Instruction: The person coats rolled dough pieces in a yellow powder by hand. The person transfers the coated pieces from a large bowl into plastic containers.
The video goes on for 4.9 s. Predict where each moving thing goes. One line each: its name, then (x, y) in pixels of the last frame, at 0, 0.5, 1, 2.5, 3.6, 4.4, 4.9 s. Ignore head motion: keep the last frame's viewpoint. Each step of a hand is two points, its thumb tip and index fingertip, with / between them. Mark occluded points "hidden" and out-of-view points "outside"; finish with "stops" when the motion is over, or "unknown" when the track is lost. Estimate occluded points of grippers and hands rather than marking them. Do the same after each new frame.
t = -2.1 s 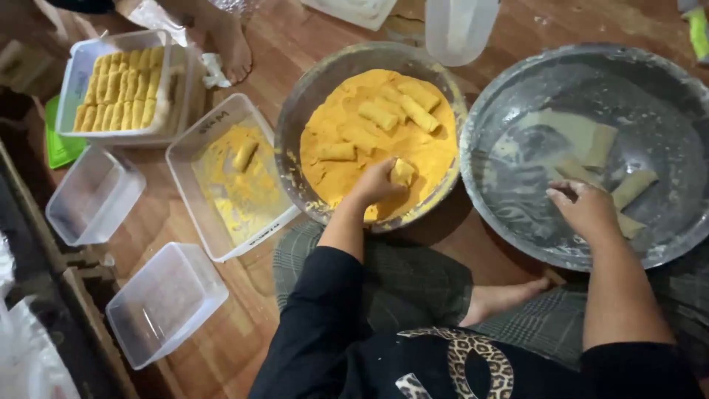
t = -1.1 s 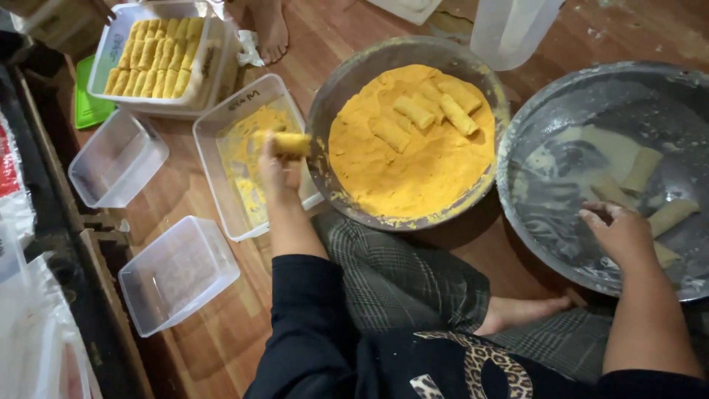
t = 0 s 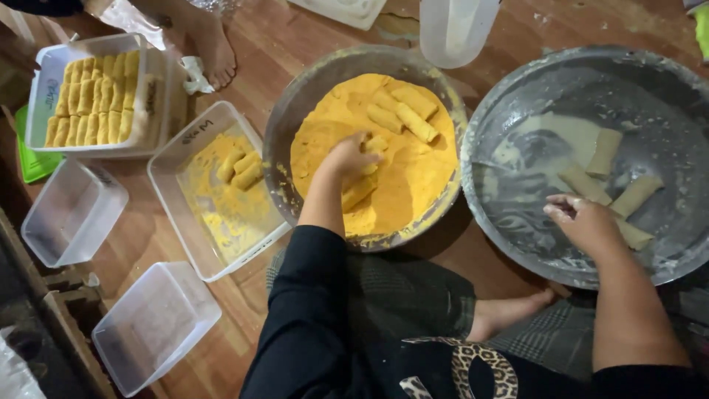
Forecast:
yellow coated dough roll: (358, 193) (358, 193) (374, 206) (372, 222) (368, 183) (250, 194) (250, 189)
yellow coated dough roll: (373, 146) (356, 168) (369, 189) (379, 200) (350, 169) (230, 216) (233, 203)
yellow coated dough roll: (384, 117) (384, 117) (384, 117) (384, 117) (384, 117) (384, 117) (398, 90)
left hand: (381, 159)/(363, 135) (368, 185)/(357, 173) (380, 220)/(374, 198) (383, 225)/(381, 215) (348, 166)/(367, 159) (220, 190)/(203, 208) (420, 74)/(406, 84)
right hand: (548, 207)/(548, 203) (543, 207)/(545, 204) (541, 207)/(542, 201) (531, 210)/(535, 204) (539, 211)/(542, 205) stops

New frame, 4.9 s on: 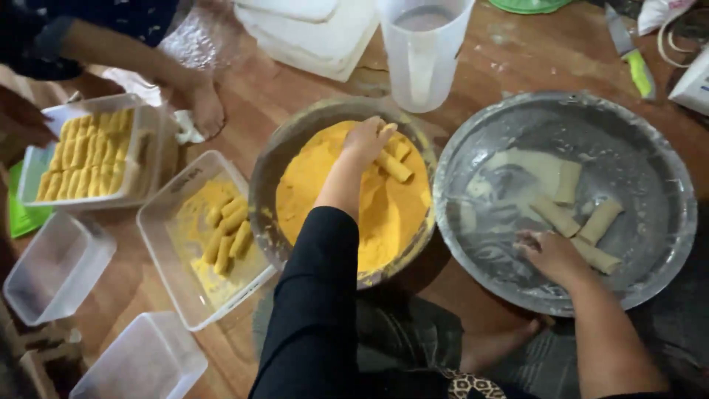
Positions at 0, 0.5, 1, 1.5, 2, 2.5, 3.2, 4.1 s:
yellow coated dough roll: (393, 166) (393, 166) (393, 166) (398, 198) (382, 205) (220, 240) (223, 275) (223, 275)
yellow coated dough roll: (395, 147) (352, 236) (352, 236) (352, 236) (352, 236) (352, 236) (347, 237) (240, 206)
yellow coated dough roll: (377, 139) (352, 251) (352, 251) (352, 251) (352, 251) (352, 251) (351, 253) (243, 221)
left hand: (394, 125)/(383, 133) (356, 161)/(338, 168) (388, 194)/(360, 178) (402, 207)/(391, 184) (388, 210)/(386, 190) (209, 239)/(204, 246) (351, 251)/(338, 244) (250, 218)/(238, 213)
right hand: (516, 244)/(515, 237) (512, 243)/(516, 233) (509, 242)/(517, 232) (506, 245)/(514, 231) (504, 244)/(511, 232) stops

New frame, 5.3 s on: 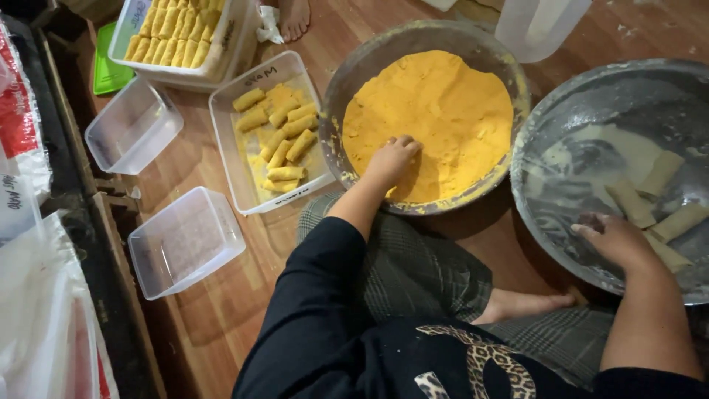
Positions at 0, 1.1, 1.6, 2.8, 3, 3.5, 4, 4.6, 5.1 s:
rolled dough piece: (630, 204) (630, 204) (630, 204) (612, 179) (569, 175) (591, 162) (587, 139) (505, 155) (453, 165)
rolled dough piece: (668, 254) (668, 254) (668, 254) (668, 254) (668, 254) (668, 254) (668, 254) (683, 238) (582, 167)
left hand: (413, 165)/(422, 147) (291, 142)/(291, 137) (290, 147)/(297, 134) (442, 120)/(429, 101) (438, 125)/(430, 109) (496, 166)/(504, 146) (467, 159)/(454, 139) (487, 153)/(467, 144) (483, 152)/(467, 150)
right hand: (572, 223)/(587, 221) (577, 231)/(596, 227) (575, 229)/(592, 228) (606, 186)/(619, 180) (569, 188)/(575, 180) (600, 152)/(580, 149) (576, 143)/(591, 132) (679, 253)/(685, 257) (589, 184)/(592, 180)

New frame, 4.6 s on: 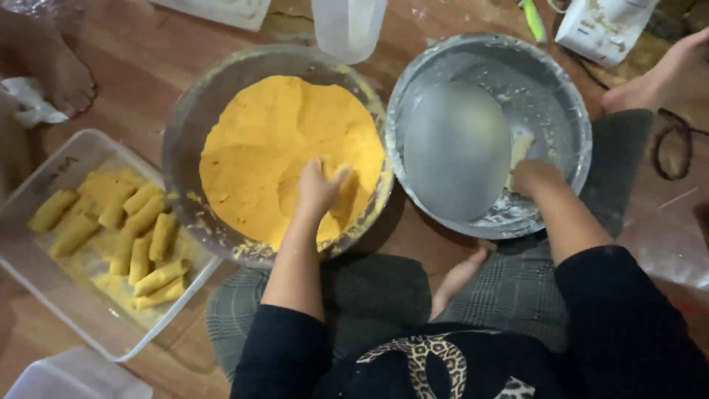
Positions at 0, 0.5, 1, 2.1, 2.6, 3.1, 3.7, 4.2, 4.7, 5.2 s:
rolled dough piece: (366, 170) (324, 196) (342, 168) (312, 126) stops
rolled dough piece: (516, 180) (430, 152) (415, 172) (353, 189) (338, 203) (321, 185) (272, 138) stops
rolled dough piece: (490, 125) (490, 125) (490, 125) (490, 125) (488, 131) (505, 127) (347, 189) (336, 188) (344, 183) (321, 105)
rolled dough piece: (521, 150) (521, 150) (521, 150) (521, 150) (521, 150) (521, 150) (521, 150) (508, 159) (466, 155) (476, 117)
left hand: (349, 172)/(327, 169) (345, 177)/(330, 175) (352, 177)/(341, 163) (365, 201)/(349, 188) (322, 171)/(323, 170) (319, 182)/(310, 173) (343, 178)/(332, 183) (312, 171)/(305, 175) (355, 186)/(343, 178) (356, 196)/(332, 178)
right hand: (517, 186)/(521, 186) (439, 160)/(439, 154) (412, 165)/(411, 166) (389, 141)/(388, 135) (483, 132)/(497, 124) (509, 104)/(504, 105) (389, 135)/(386, 132) (507, 154)/(521, 151) (466, 151)/(467, 150) (452, 133)/(484, 84)

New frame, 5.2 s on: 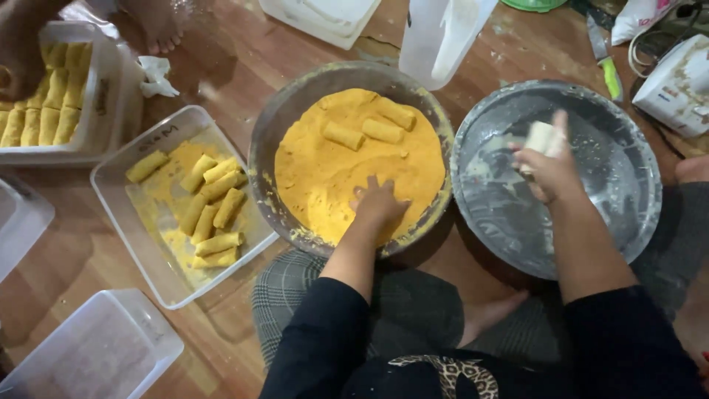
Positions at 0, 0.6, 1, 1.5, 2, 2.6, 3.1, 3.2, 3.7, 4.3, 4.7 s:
rolled dough piece: (541, 146) (402, 197) (401, 197) (395, 186) (391, 182) (390, 202) (409, 197) (402, 193) (374, 205) (377, 193) (307, 178)
left hand: (409, 199)/(389, 180) (380, 176)/(375, 190) (370, 166)/(371, 182) (405, 179)/(383, 177) (396, 164)/(388, 172) (373, 169)/(358, 172) (408, 213)/(402, 199) (406, 209)/(407, 192) (362, 193)/(360, 197) (387, 203)/(381, 194) (301, 168)/(307, 170)
right hand: (514, 157)/(554, 117) (395, 210)/(394, 204) (402, 184)/(402, 181) (547, 181)/(542, 178) (552, 195)/(546, 193) (544, 195)/(539, 193) (541, 194)/(536, 193) (540, 194)/(535, 193) (528, 194)/(522, 192) (523, 195)/(517, 194) (519, 197)/(517, 196)

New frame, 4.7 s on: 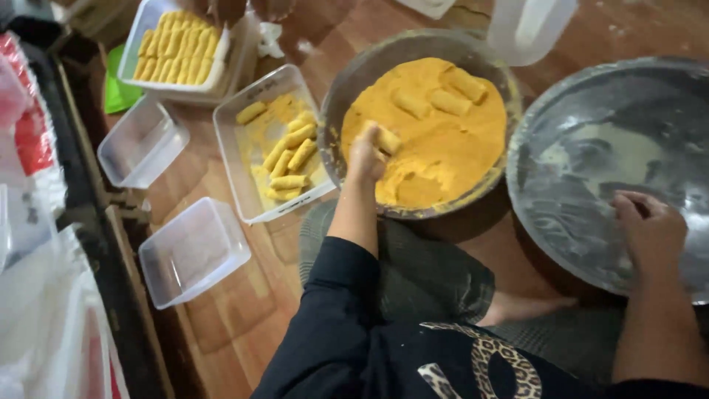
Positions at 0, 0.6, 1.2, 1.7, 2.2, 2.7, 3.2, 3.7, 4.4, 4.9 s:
rolled dough piece: (450, 102) (450, 102) (450, 102) (450, 102) (450, 102) (450, 102) (450, 116) (452, 145) (354, 99) (276, 128)
rolled dough piece: (411, 104) (411, 104) (441, 150) (427, 152) (442, 154) (437, 159) (438, 156) (456, 161) (350, 118) (299, 132)
rolled dough piece: (382, 139) (267, 125) (267, 125) (267, 125) (267, 125) hidden hidden hidden hidden hidden
left hand: (377, 127)/(382, 130) (358, 102)/(359, 82) (427, 151)/(427, 148) (423, 140)/(435, 131) (435, 165)/(443, 157) (446, 132)/(440, 133) (443, 132)/(434, 114) (467, 162)/(451, 145) (346, 92)/(353, 96) (316, 85)/(305, 84)
right hand: (621, 198)/(619, 198) (622, 203)/(620, 204) (612, 201)/(609, 202) (608, 199)/(606, 199) (609, 199)/(607, 199) (609, 203)/(608, 204) (614, 201)/(609, 201) (614, 202)/(610, 203) (612, 200)/(609, 204) (607, 206)/(607, 206)

